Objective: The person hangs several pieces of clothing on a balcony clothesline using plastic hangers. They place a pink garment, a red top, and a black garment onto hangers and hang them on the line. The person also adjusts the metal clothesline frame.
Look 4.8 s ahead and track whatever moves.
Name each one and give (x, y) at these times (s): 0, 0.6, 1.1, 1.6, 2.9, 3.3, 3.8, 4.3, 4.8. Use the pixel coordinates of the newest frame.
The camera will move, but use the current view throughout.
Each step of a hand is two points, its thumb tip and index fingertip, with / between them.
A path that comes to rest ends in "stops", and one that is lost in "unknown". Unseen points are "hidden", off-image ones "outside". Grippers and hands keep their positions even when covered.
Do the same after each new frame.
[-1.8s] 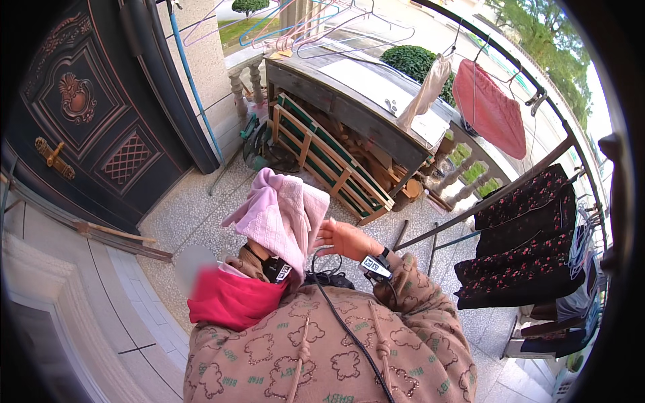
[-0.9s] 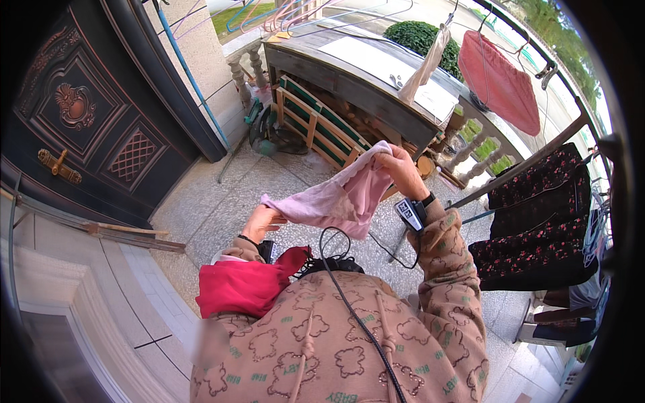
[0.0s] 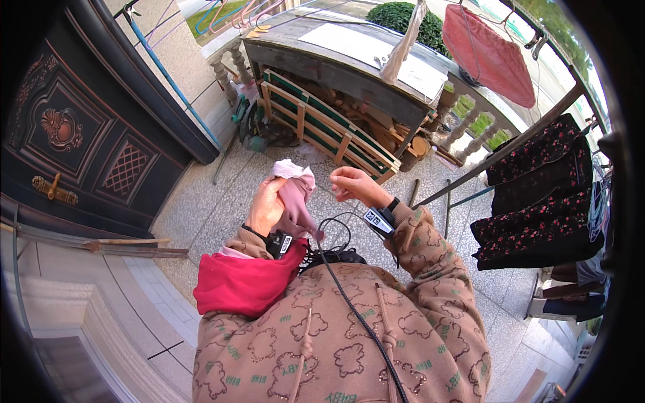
light pink underwear: (296, 196) (299, 200) (325, 190) (325, 194) (357, 191) (351, 195) (346, 204) (338, 206) (344, 215)
pale pink garment: (235, 252) (232, 256) (227, 265) (227, 269) (231, 266) (235, 263) (239, 264) hidden hidden
left hand: (287, 176)/(292, 169) (275, 176)/(282, 169) (262, 192)/(266, 183) (266, 193)/(269, 193) (271, 208)/(279, 203) (291, 203)/(297, 195) (267, 202)/(267, 190) (274, 185)/(281, 189) (288, 199)/(291, 198)
right hand: (331, 179)/(330, 181) (324, 219)/(324, 222) (383, 153)/(378, 153) (388, 147)/(384, 145) (423, 152)/(415, 149) (408, 160)/(395, 162) (407, 176)/(402, 175) (397, 193)/(393, 188) (395, 193)/(391, 191)

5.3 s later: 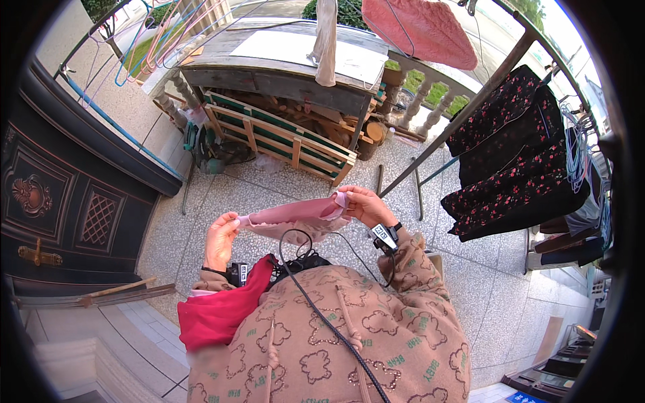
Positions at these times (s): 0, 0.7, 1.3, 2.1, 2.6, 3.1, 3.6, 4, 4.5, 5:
light pink underwear: (297, 218) (289, 207) (288, 222) (283, 224) (251, 239) (253, 240) (252, 240) (252, 234) (255, 216) (266, 218)
thin lavender hanger: (401, 26) (401, 26) (401, 26) (401, 26) (401, 26) (376, 15) (418, 5) (434, 79) (343, 166) (294, 215)
red top: (220, 313) (223, 305) (222, 305) (219, 313) (219, 316) (219, 318) (218, 315) (212, 309) stops
pale pink garment: hidden (229, 276) (223, 279) hidden hidden hidden hidden hidden (187, 280) (193, 279)
left hand: (235, 221)/(234, 215) (296, 221)/(284, 210) (276, 214)/(280, 211) (236, 213)/(235, 204) (217, 221)/(213, 211) (216, 222)/(213, 211) (218, 218)/(215, 208) (219, 207)/(217, 198) (224, 195)/(225, 185) (234, 194)/(234, 184)
right hand: (348, 192)/(340, 190) (296, 191)/(291, 188) (297, 202)/(291, 200) (343, 193)/(340, 190) (419, 40)/(423, 30) (385, 26)/(381, 29) (428, 43)/(423, 41) (418, 146)/(421, 136) (374, 183)/(367, 181) (323, 209)/(321, 210)

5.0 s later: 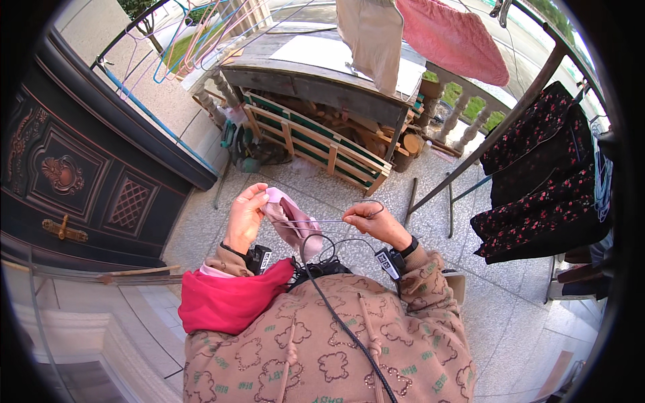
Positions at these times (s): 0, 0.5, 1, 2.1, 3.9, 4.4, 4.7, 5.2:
light pink underwear: (293, 222) (296, 222) (311, 226) (293, 229) (285, 245) (299, 235) (309, 230) (311, 232)
thin lavender hanger: (321, 222) (326, 213) (315, 208) (315, 210) (294, 234) (284, 215) (296, 219) (303, 215)
red top: (228, 299) (231, 303) (237, 306) (222, 311) (220, 331) (222, 326) (221, 321) (226, 320)
pale pink garment: (215, 271) (217, 273) (228, 279) (192, 289) hidden hidden hidden hidden
left hand: (265, 196)/(265, 186) (269, 200)/(270, 189) (286, 207)/(289, 198) (251, 220)/(255, 213) (232, 245)/(234, 238) (227, 242)/(229, 235) (233, 244)/(235, 236) (253, 237)/(255, 234)
right hand: (349, 218)/(347, 219) (352, 212)/(349, 214) (321, 202)/(320, 202) (362, 221)/(357, 219) (320, 222)/(319, 227) (364, 203)/(359, 205) (374, 195)/(369, 197) (359, 198)/(356, 202)

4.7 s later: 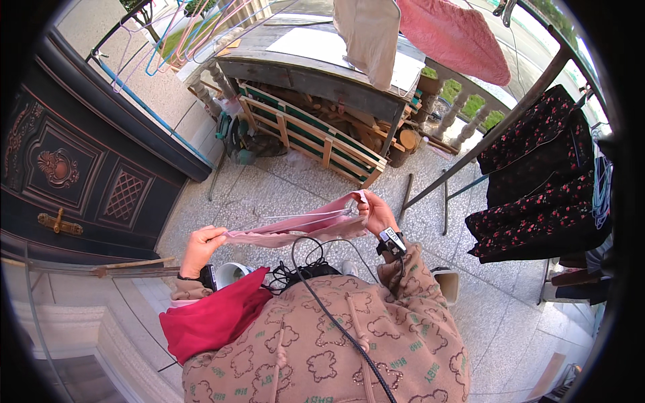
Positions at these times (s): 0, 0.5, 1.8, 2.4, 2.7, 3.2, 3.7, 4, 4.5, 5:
light pink underwear: (300, 226) (306, 225) (325, 224) (391, 212) (428, 212) (415, 138) (398, 102) (401, 104) (405, 192) (351, 147)
thin lavender hanger: (287, 215) (297, 208) (313, 182) (426, 179) (452, 171) (444, 99) (435, 18) (434, 28) (404, 139) (372, 72)
red top: (212, 316) (217, 315) (218, 292) (221, 286) (222, 286) (225, 295) (229, 298) (232, 302) (225, 307) (226, 313)
left hand: (224, 239)/(226, 231) (244, 232)/(246, 229) (243, 190)/(238, 172) (242, 201)/(247, 197) (246, 201)/(251, 198) (237, 211)/(243, 208) (229, 221)/(235, 218) (227, 226)/(232, 224) (231, 224)/(237, 221) (228, 228)/(234, 226)
right hand: (368, 191)/(362, 193) (352, 194)/(348, 198) (374, 228)/(370, 232) (450, 228)/(444, 229) (465, 212)/(458, 214) (467, 126)/(460, 132) (463, 50)/(458, 55) (462, 66)/(457, 69) (445, 176)/(441, 181) (415, 108)/(410, 116)

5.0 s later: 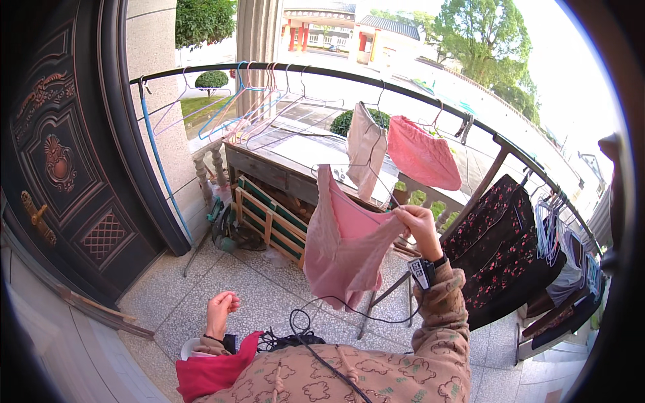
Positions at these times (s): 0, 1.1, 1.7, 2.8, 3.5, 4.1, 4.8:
light pink underwear: (345, 242) (338, 183) (328, 182) stops
thin lavender hanger: (368, 186) (351, 120) (341, 124) stops
red top: (215, 373) (215, 387) (219, 351) (262, 305) (263, 309) (243, 309) (252, 316)
pale pink garment: hidden hidden (228, 323) hidden (206, 356) (204, 365) (194, 376)
left hand: (230, 296)/(235, 295) (219, 310)/(225, 308) (281, 287)/(284, 290) (333, 302)/(334, 305) (268, 294)/(272, 294) (288, 282)/(296, 281) (203, 335)/(206, 333)
right hand: (399, 211)/(395, 217) (361, 136)/(361, 138) (269, 282)/(267, 278) (280, 269)/(281, 270) (321, 262)/(322, 262) (297, 271)/(297, 258) (320, 251)/(311, 257)

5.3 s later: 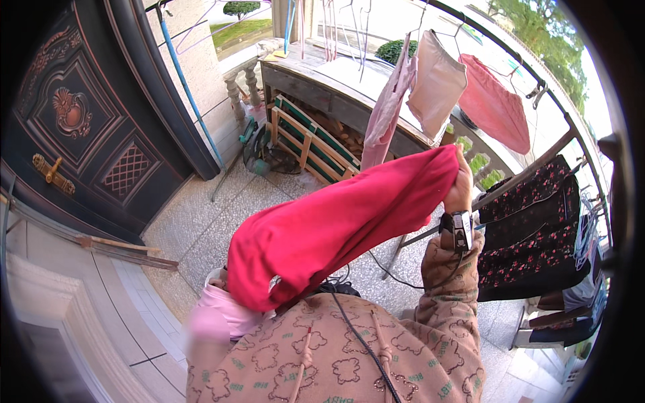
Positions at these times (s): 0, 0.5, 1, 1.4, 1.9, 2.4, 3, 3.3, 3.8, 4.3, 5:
red top: (333, 224) (326, 235) (301, 236) (314, 236) (306, 229) (304, 237) (333, 205) (344, 151) (334, 186) (329, 250) (333, 247)
pale pink garment: (222, 315) (230, 308) (234, 286) (244, 277) (229, 283) (231, 278) (222, 276) (214, 254) (219, 278) (220, 293) (226, 296)
left hand: (249, 248)/(255, 243) (255, 216)/(263, 209) (269, 185)/(271, 190) (302, 180)/(303, 188) (279, 177)/(285, 171) (280, 165)/(288, 160) (275, 163)/(282, 152) (273, 108)/(281, 94) (272, 175)/(283, 165) (315, 216)/(320, 216) (315, 244)/(317, 247)
right hand: (461, 145)/(453, 145) (429, 179)/(421, 183) (360, 263)/(363, 266) (334, 240)/(328, 226) (353, 218)/(352, 221) (324, 250)/(315, 244) (392, 153)/(388, 147) (429, 73)/(426, 62) (379, 156)/(372, 156) (334, 211)/(329, 214) (337, 219)/(331, 222)

